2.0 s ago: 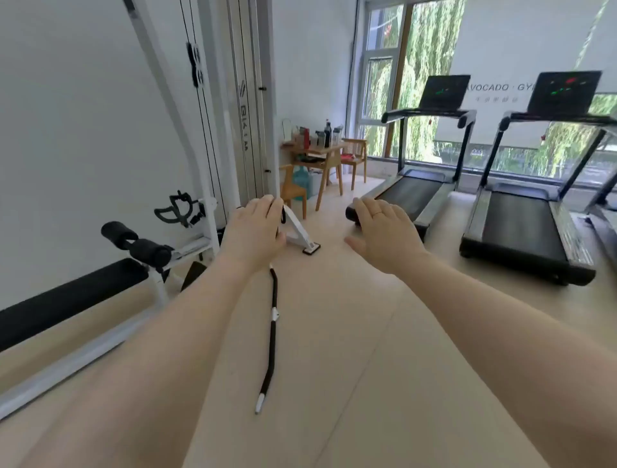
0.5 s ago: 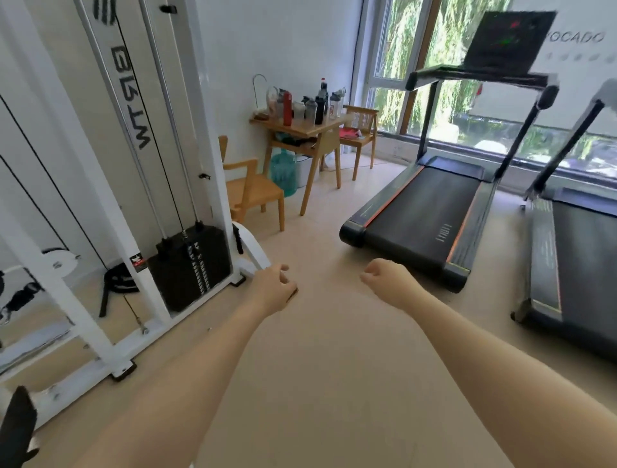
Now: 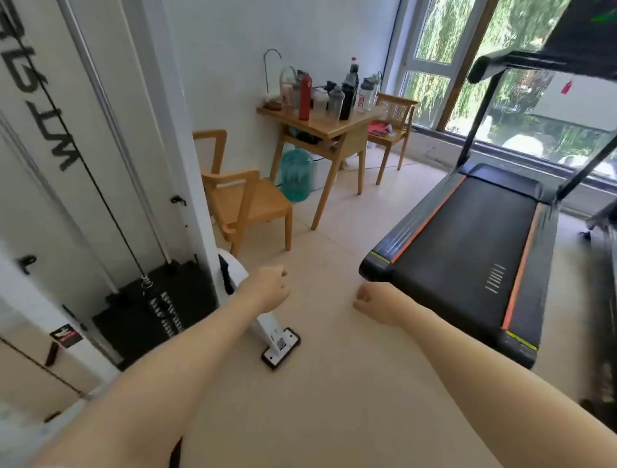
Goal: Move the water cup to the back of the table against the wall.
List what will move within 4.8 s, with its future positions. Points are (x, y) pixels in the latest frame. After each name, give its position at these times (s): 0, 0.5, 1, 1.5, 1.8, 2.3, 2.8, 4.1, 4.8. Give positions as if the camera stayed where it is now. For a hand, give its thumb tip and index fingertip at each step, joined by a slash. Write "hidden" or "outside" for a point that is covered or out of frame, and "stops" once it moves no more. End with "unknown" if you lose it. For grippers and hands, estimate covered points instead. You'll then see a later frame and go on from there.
clear shaker with grey lid and red logo: hidden (365, 93) (365, 93) (365, 93) (365, 93) (365, 93) (365, 93) (350, 50) (309, 40)
clear bottle with white lid and navy loop: hidden hidden (373, 84) (373, 84) (373, 84) (373, 84) (374, 82) (371, 42) (329, 40)
left hand: (285, 280)/(284, 269) (342, 162)/(341, 160) (339, 112)/(339, 110) (342, 80)/(340, 74) (348, 84)/(343, 77) (376, 70)/(373, 63) (372, 76)/(367, 75) (361, 47)/(355, 31) (320, 39)/(311, 24)
right hand: (353, 299)/(357, 295) (376, 160)/(378, 163) (363, 121)/(363, 125) (356, 84)/(357, 82) (351, 79)/(354, 74) (378, 70)/(380, 66) (373, 73)/(369, 72) (369, 38)/(365, 28) (323, 38)/(321, 25)

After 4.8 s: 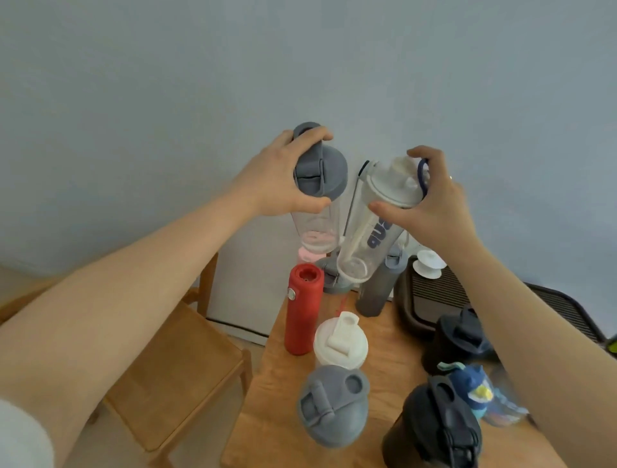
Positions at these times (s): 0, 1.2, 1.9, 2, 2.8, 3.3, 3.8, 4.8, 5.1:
clear shaker with grey lid and red logo: (318, 188) (295, 222) (323, 194) (324, 199) (300, 207) (269, 217) (316, 253) stops
clear bottle with white lid and navy loop: (381, 220) (338, 215) (381, 217) (384, 256) (380, 284) stops
pink cartoon bottle: (310, 255) (310, 255) (310, 255) (310, 255) (310, 255) (307, 255) (391, 190) (412, 330) (395, 360)
left hand: (327, 202)/(330, 140) (292, 220)/(308, 200) (319, 211)/(334, 171) (319, 217)/(337, 179) (300, 217)/(314, 186) (268, 222)/(283, 193) (320, 261)/(337, 230) (333, 246)/(343, 236) (329, 276)/(336, 256)
right hand: (371, 201)/(407, 155) (328, 211)/(349, 186) (374, 209)/(410, 175) (374, 250)/(406, 218) (318, 226)/(334, 217) (300, 247)/(311, 232) (389, 180)/(416, 160) (409, 317)/(420, 291) (389, 357)/(397, 327)

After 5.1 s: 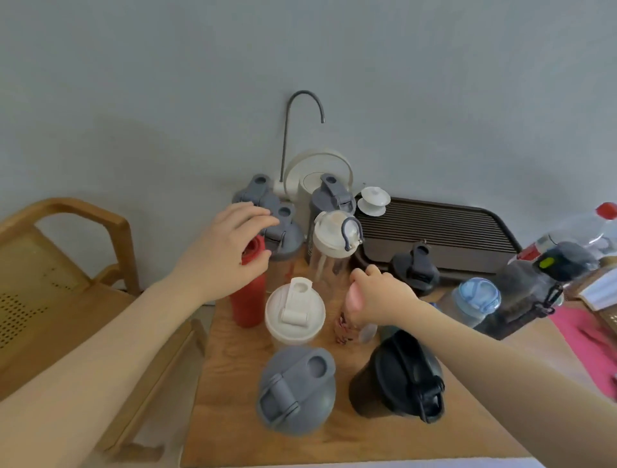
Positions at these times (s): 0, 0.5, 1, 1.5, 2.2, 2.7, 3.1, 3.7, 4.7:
clear shaker with grey lid and red logo: (255, 198) (255, 198) (255, 198) (255, 198) (266, 241) (287, 245) stops
clear bottle with white lid and navy loop: (334, 249) (334, 249) (334, 249) (334, 249) (334, 249) (334, 249) (334, 249) (328, 242) (295, 69)
red thermos: (250, 287) (250, 279) (177, 253) (181, 223) (215, 215) (233, 228) stops
clear shaker with grey lid: (281, 236) (281, 236) (266, 252) (243, 272) (243, 272) (243, 272) (243, 272) (251, 273) (251, 271)
smoky grey shaker: (331, 200) (331, 200) (331, 200) (331, 200) (331, 200) (331, 200) (318, 195) (324, 196) (324, 196)
left hand: (270, 251)/(276, 220) (270, 275)/(258, 228) (186, 238)/(171, 189) (188, 217)/(183, 174) (220, 209)/(221, 172) (241, 224)/(246, 185) (246, 231)/(245, 192) (256, 289)/(255, 247) (325, 69)/(296, 21)
right hand: (349, 316)/(353, 281) (322, 246)/(333, 243) (249, 251)/(265, 202) (219, 207)/(256, 179) (257, 248)/(269, 211) (257, 206)/(278, 186) (304, 206)/(324, 170) (310, 244)/(338, 209) (352, 18)/outside

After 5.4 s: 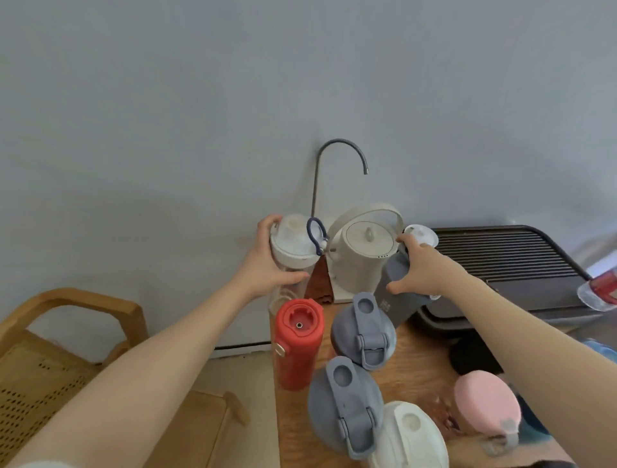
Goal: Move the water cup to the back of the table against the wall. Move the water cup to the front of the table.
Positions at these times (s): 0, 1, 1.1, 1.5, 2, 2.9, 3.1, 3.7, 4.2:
clear shaker with grey lid and red logo: (362, 333) (351, 331) (350, 329) (372, 340) stops
clear bottle with white lid and navy loop: (293, 256) (299, 273) (303, 275) (302, 277) (303, 280) (290, 283) stops
smoky grey shaker: (403, 288) (437, 325) stops
tall smoky bottle with yellow button: outside outside outside outside outside outside outside outside (601, 222)
left hand: (308, 276)/(284, 220) (331, 279)/(312, 257) (333, 287)/(322, 263) (319, 270)/(324, 267) (325, 271)/(338, 254) outside outside outside outside
right hand: (386, 290)/(394, 237) (331, 347)/(337, 293) (331, 349)/(337, 294) (338, 328)/(344, 303) (319, 419)/(325, 344) outside outside outside outside

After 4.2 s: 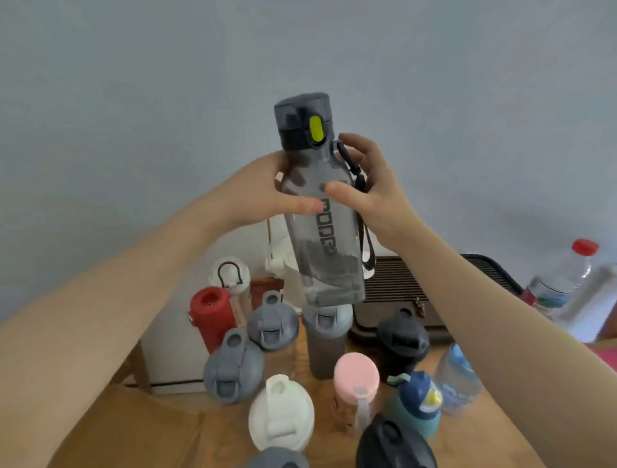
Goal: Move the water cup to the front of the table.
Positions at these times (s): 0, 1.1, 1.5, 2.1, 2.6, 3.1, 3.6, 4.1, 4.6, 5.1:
clear shaker with grey lid and red logo: (274, 335) (274, 335) (274, 335) (274, 335) (274, 335) (274, 335) (274, 335) (278, 334) (279, 335) (285, 329)
clear shaker with grey lid: (234, 370) (234, 370) (234, 370) (234, 370) (227, 375) (319, 211) (313, 268) (307, 285) (315, 294) (313, 290)
tall smoky bottle with yellow button: (320, 203) (270, 277) (263, 284) (267, 279) stops
left hand: (330, 207)/(323, 167) (269, 286)/(280, 260) (250, 274)/(258, 241) (243, 250)/(243, 245) (210, 280)/(211, 265) (254, 289)/(258, 271) (280, 342)/(291, 293) (281, 342)/(292, 300) (281, 341)/(291, 297) (300, 349)/(291, 299)
right hand: (324, 186)/(338, 143) (268, 278)/(277, 248) (268, 288)/(270, 244) (238, 288)/(243, 263) (229, 406)/(215, 350) (324, 210)/(328, 161) (310, 282)/(305, 250) (296, 294)/(294, 274) (297, 299)/(292, 272) (312, 352)/(320, 295)

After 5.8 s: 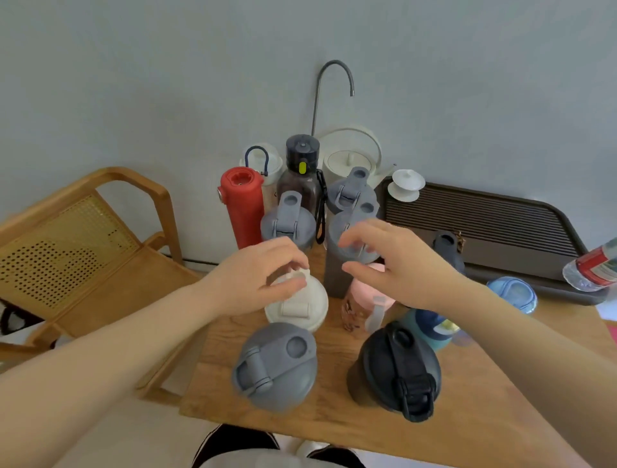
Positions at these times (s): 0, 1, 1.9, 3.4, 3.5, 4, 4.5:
pink cartoon bottle: (366, 301) (366, 301) (366, 301) (374, 290) (394, 303) (391, 322) (409, 320)
Foyes shaker with grey lid: (276, 366) (240, 264) (234, 263) stops
short shaker with white lid: (297, 302) (282, 303) (294, 296) (286, 285) stops
large black shaker: (395, 372) (395, 372) (369, 364) (342, 335) (345, 328) (347, 296) (345, 282)
small black shaker: (446, 253) (446, 253) (446, 253) (446, 253) (446, 253) (446, 253) (422, 265)
left hand: (306, 278)/(309, 266) (242, 285)/(242, 229) (259, 341)/(291, 296) (325, 368)/(367, 330) (328, 361)/(368, 322) (338, 330)/(372, 289) (394, 340)/(422, 289)
right hand: (341, 263)/(337, 243) (257, 320)/(295, 259) (345, 375)/(405, 331) (366, 311)/(371, 263) (387, 317)/(396, 273) (383, 327)/(395, 279) (419, 286)/(412, 230)

